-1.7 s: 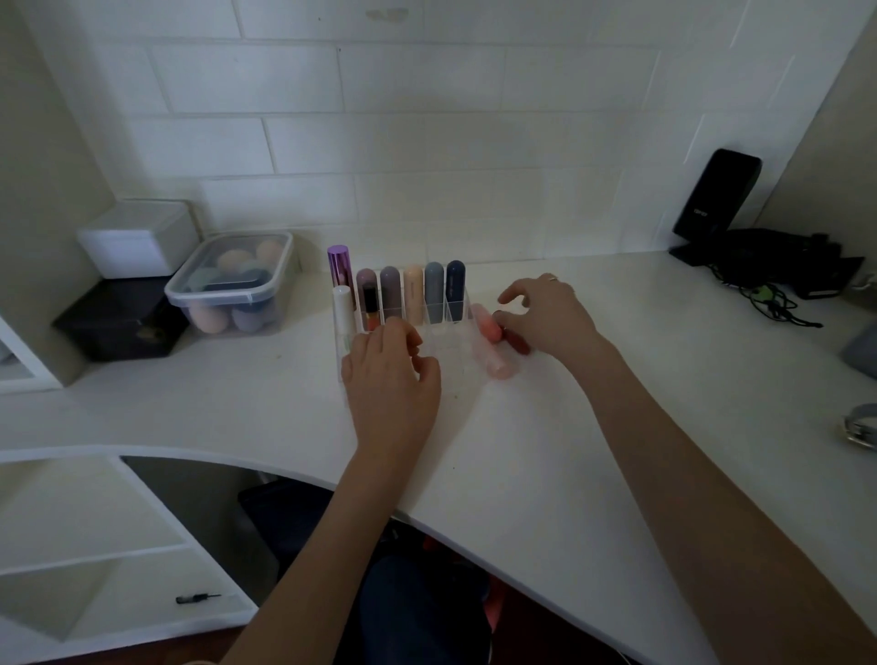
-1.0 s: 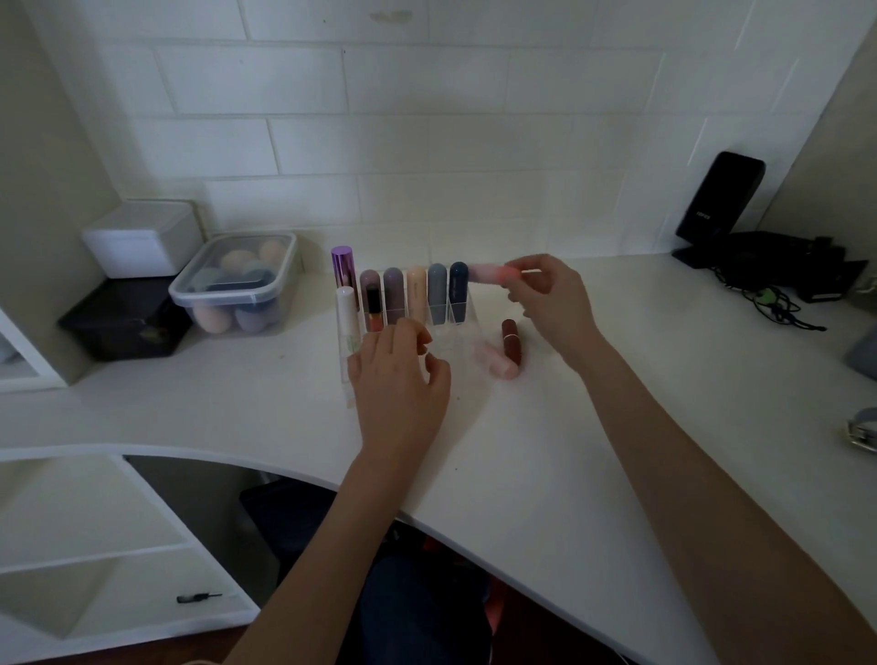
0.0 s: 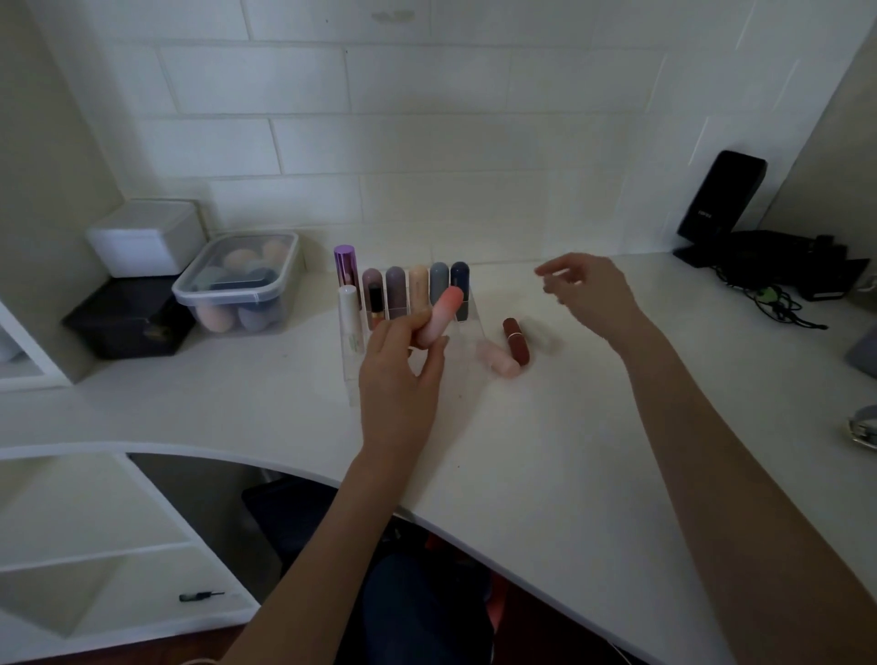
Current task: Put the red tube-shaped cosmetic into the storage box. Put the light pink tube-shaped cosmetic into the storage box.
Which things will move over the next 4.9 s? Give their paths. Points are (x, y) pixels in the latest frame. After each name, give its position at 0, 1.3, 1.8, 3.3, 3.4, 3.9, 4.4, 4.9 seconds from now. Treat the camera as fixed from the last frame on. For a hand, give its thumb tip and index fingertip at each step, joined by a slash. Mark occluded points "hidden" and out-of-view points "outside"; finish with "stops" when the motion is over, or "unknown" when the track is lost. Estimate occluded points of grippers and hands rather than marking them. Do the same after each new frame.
coral-capped pink cosmetic tube: (440, 315) (429, 313) (415, 315) hidden (321, 333) (371, 338) (407, 299) (437, 276)
dark red cosmetic tube: (515, 341) (515, 341) (505, 348) (405, 310) (402, 308) stops
left hand: (435, 341)/(427, 320) (433, 335)/(417, 335) (414, 325)/(404, 321) (321, 338)/(283, 301) (339, 324)/(287, 289) (390, 311)/(349, 290) (408, 324)/(387, 283) (379, 323)/(367, 291)
right hand: (547, 277)/(536, 273) (495, 312)/(495, 310) (481, 327)/(501, 342) (414, 304)/(431, 290) (412, 299)/(418, 288) (378, 302)/(367, 294) (421, 279)/(429, 266) (432, 268)/(431, 250)

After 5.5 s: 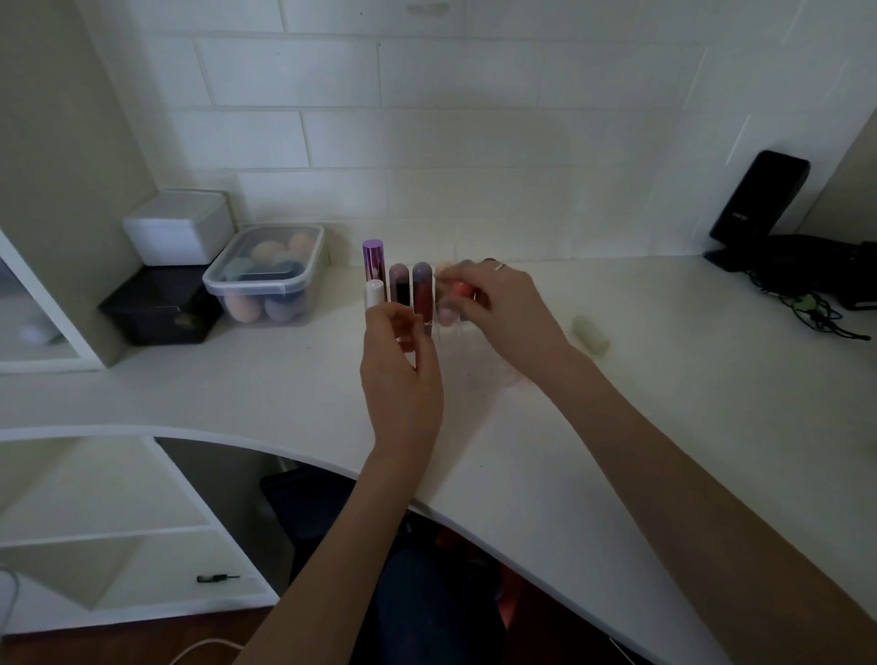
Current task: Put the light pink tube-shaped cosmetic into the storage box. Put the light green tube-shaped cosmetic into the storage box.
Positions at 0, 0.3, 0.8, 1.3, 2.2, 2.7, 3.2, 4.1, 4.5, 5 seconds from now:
light pink cosmetic tube: (525, 364) (525, 364) (525, 364) (539, 332) (493, 325) (481, 317) (453, 304) (452, 307) (462, 311) (481, 286)
light green cosmetic tube: (591, 335) (591, 335) (591, 335) (591, 335) (591, 335) (563, 328) (540, 323) (518, 330) hidden hidden
left hand: (417, 323)/(417, 313) (419, 324)/(418, 315) (425, 331)/(426, 321) (484, 345)/(474, 303) (483, 344)/(474, 322) (469, 337)/(463, 313) (447, 318)/(428, 287) (457, 324)/(437, 307) (468, 331)/(445, 320) (446, 341)/(447, 323)
right hand: (444, 294)/(437, 278) (450, 288)/(446, 281) (526, 343)/(517, 320) (551, 352)/(512, 314) (500, 301)/(490, 315) (565, 323)/(566, 308) (540, 335)/(530, 302) (514, 335)/(519, 312) (454, 294)/(455, 281) (475, 271)/(482, 258)

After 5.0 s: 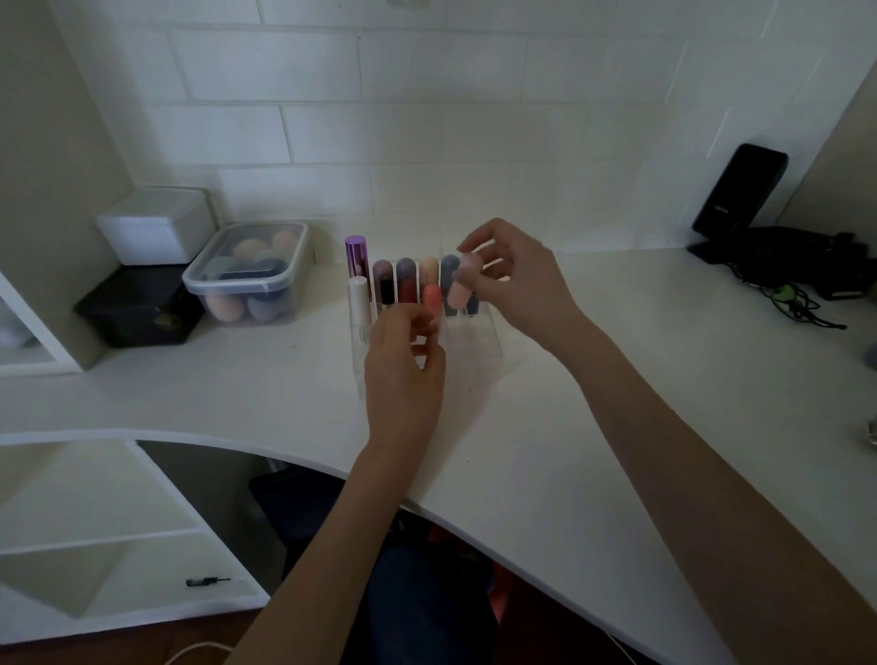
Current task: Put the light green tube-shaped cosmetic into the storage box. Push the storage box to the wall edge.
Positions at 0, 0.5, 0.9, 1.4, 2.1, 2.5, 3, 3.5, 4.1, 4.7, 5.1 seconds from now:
light pink cosmetic tube: (463, 281) (455, 309) stops
light green cosmetic tube: hidden hidden (535, 290) (544, 303) (488, 316) (478, 323) (481, 286) (477, 309) (415, 242) stops
clear acrylic cosmetic storage box: (426, 341) (426, 341) (426, 341) (426, 341) (426, 341) (426, 341) (426, 341) (426, 341) (416, 326) (376, 264) (370, 256)
left hand: (431, 337)/(432, 319) (437, 337)/(439, 327) (445, 339)/(447, 329) (449, 340)/(450, 331) (472, 335)/(458, 304) (452, 327)/(451, 317) (439, 322)/(439, 317) (378, 337)/(336, 307) (374, 338)/(366, 293) (340, 260)/(346, 254) (365, 268)/(359, 250)
right hand: (459, 266)/(466, 253) (464, 273)/(467, 297) (545, 290)/(539, 269) (538, 307)/(541, 291) (488, 297)/(494, 299) (475, 320)/(477, 311) (475, 290)/(478, 269) (475, 285)/(489, 284) (473, 330)/(466, 316) (420, 264)/(422, 244) (409, 247)/(413, 231)

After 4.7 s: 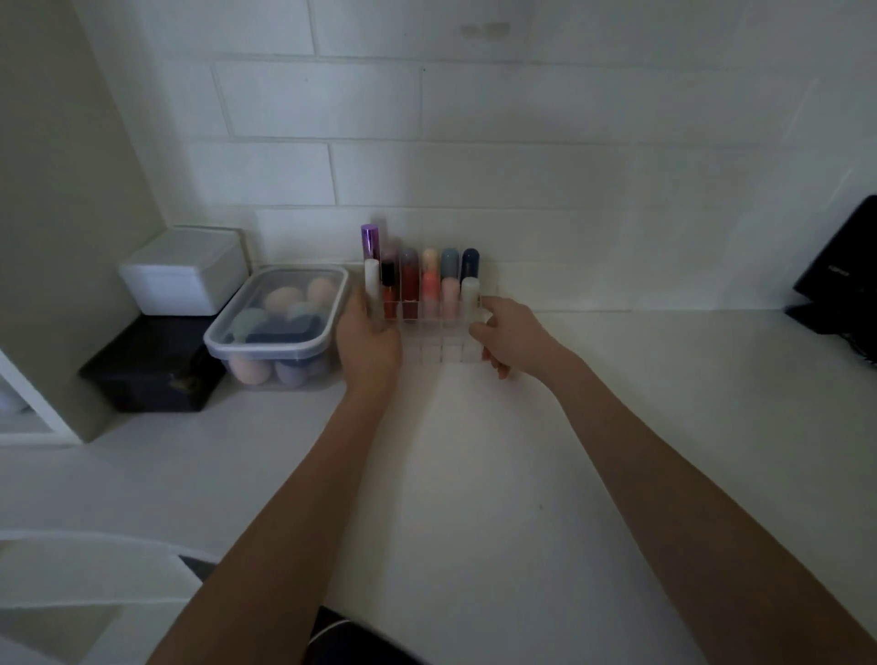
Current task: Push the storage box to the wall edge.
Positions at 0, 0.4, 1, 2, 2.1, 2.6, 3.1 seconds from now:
left hand: (382, 317)/(390, 310) (410, 329)/(404, 306) (420, 358)/(426, 337) (428, 369)/(420, 319) (427, 367)/(417, 316) (424, 362)/(419, 317) (433, 357)/(419, 287)
right hand: (473, 323)/(475, 297) (462, 303)/(466, 283) (374, 263)/(377, 254) (366, 249)/(371, 244) (353, 255)/(363, 249) (360, 257)/(359, 255) (470, 224)/(454, 221)

